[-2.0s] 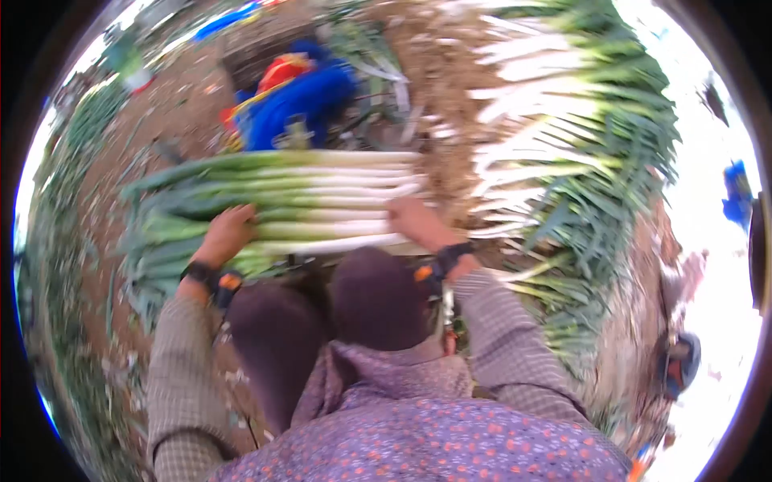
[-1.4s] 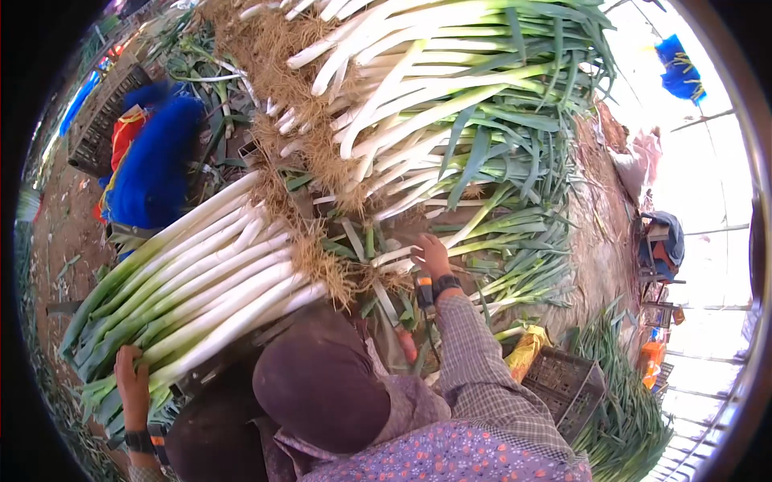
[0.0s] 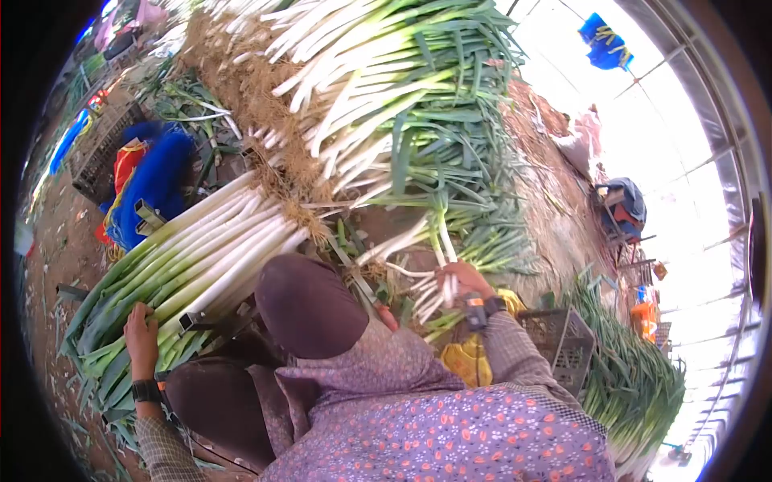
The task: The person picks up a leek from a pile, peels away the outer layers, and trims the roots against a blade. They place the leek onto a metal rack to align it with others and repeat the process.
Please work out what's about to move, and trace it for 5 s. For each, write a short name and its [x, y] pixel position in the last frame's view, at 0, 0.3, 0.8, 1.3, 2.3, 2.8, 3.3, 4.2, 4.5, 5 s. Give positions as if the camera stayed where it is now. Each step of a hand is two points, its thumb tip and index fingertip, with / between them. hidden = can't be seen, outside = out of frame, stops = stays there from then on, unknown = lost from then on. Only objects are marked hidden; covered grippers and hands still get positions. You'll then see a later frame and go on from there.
trimmed white-stemmed leek: [444, 239] [497, 304] outside [148, 304] [183, 255] hidden hidden hidden hidden hidden
slender leek with roots: hidden hidden hidden hidden hidden [377, 191] [381, 188] [387, 221] [382, 228] [449, 237]
left hand: [151, 324]/[146, 315] [151, 319]/[147, 314] [149, 322]/[148, 316] [148, 331]/[148, 323] [153, 315]/[146, 309] [152, 319]/[152, 300] stops
right hand: [444, 264]/[438, 273] [528, 332]/[508, 330] outside/[219, 401] [196, 258]/[178, 263] [249, 200]/[239, 196] [370, 217]/[369, 212] [366, 192]/[362, 202] [404, 260]/[403, 262] [378, 225]/[380, 231] [437, 224]/[436, 231]

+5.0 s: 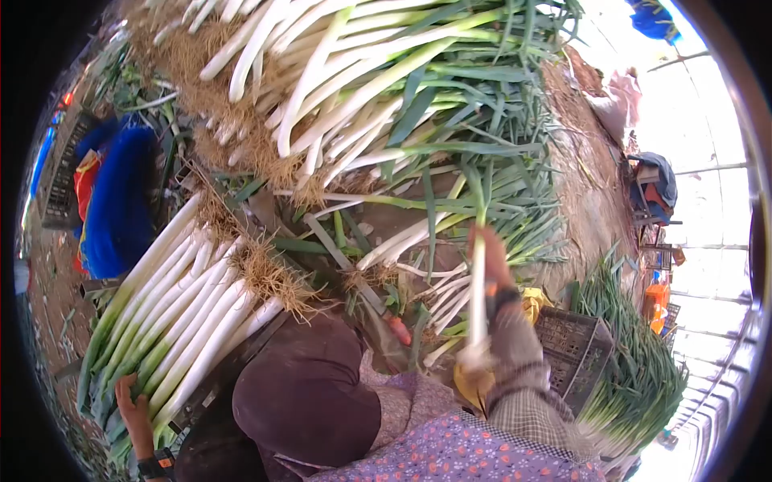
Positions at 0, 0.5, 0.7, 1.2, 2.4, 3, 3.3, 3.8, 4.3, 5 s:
slender leek with roots: [479, 253] [453, 262] [404, 258] [394, 272] hidden hidden hidden hidden hidden hidden
thick leek with broad green leaves: hidden hidden hidden hidden hidden [111, 392] [98, 425] hidden hidden hidden
left hand: [139, 402]/[130, 379] [140, 403]/[133, 380] [141, 402]/[133, 379] [139, 406]/[132, 383] [142, 397]/[134, 380] [144, 403]/[133, 384] [117, 411]/[111, 394] unknown
right hand: [465, 237]/[463, 243] [468, 245]/[467, 247] [411, 213]/[408, 217] [417, 178]/[406, 185] unknown

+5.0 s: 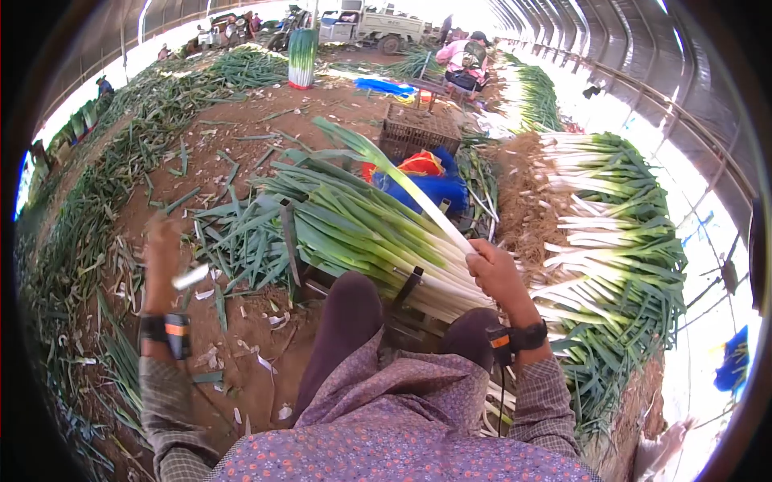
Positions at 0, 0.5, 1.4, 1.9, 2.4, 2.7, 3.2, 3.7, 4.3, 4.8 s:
thick leek with broad green leaves: [405, 182] [376, 209] [359, 212] [332, 196] [389, 222] [416, 240] [384, 250] [392, 248] [428, 265] [416, 268]
left hand: [176, 226]/[165, 213] [328, 130]/[332, 142] [306, 95]/[340, 104] [297, 97]/[316, 113] [333, 161]/[353, 163] [306, 162]/[323, 161] [303, 209]/[305, 206] [333, 224]/[338, 217] [401, 257]/[409, 250] [405, 265]/[412, 262]
right hand: [469, 256]/[463, 248] [485, 305]/[492, 290] [476, 323]/[473, 322] [445, 323]/[445, 318] [475, 310]/[478, 288] [514, 304]/[515, 286] [458, 287]/[454, 272] [486, 289]/[485, 276] [488, 297]/[489, 293] [484, 315]/[482, 304]

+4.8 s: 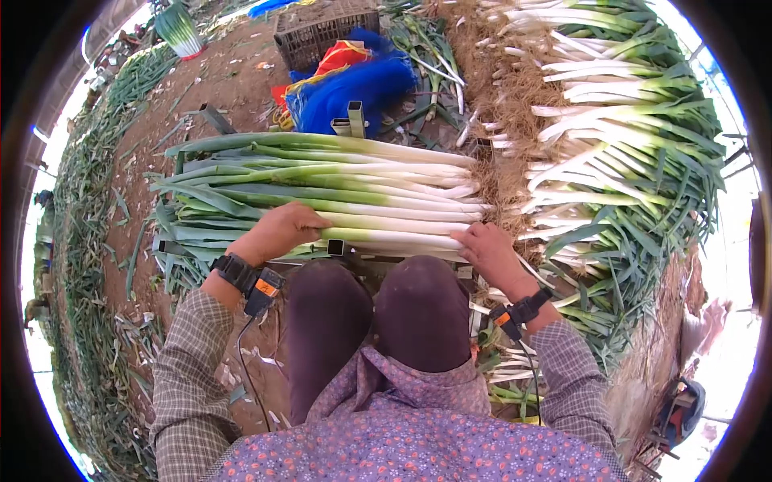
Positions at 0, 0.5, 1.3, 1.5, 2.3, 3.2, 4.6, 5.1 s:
very thin bendy leek: hidden hidden hidden hidden hidden hidden [557, 304] [542, 383]
left hand: [316, 235]/[327, 224] [277, 181]/[288, 160] [292, 145]/[297, 135] [299, 139]/[300, 133] [259, 144]/[249, 137] [312, 225]/[307, 216] [311, 224]/[315, 210] [304, 229]/[316, 216]
right hand: [463, 251]/[456, 235] [435, 172]/[432, 156] [444, 158]/[441, 151] [438, 160]/[439, 153] [439, 164]/[442, 156] [489, 238]/[485, 222] [569, 346]/[575, 336] [524, 393]/[521, 393]

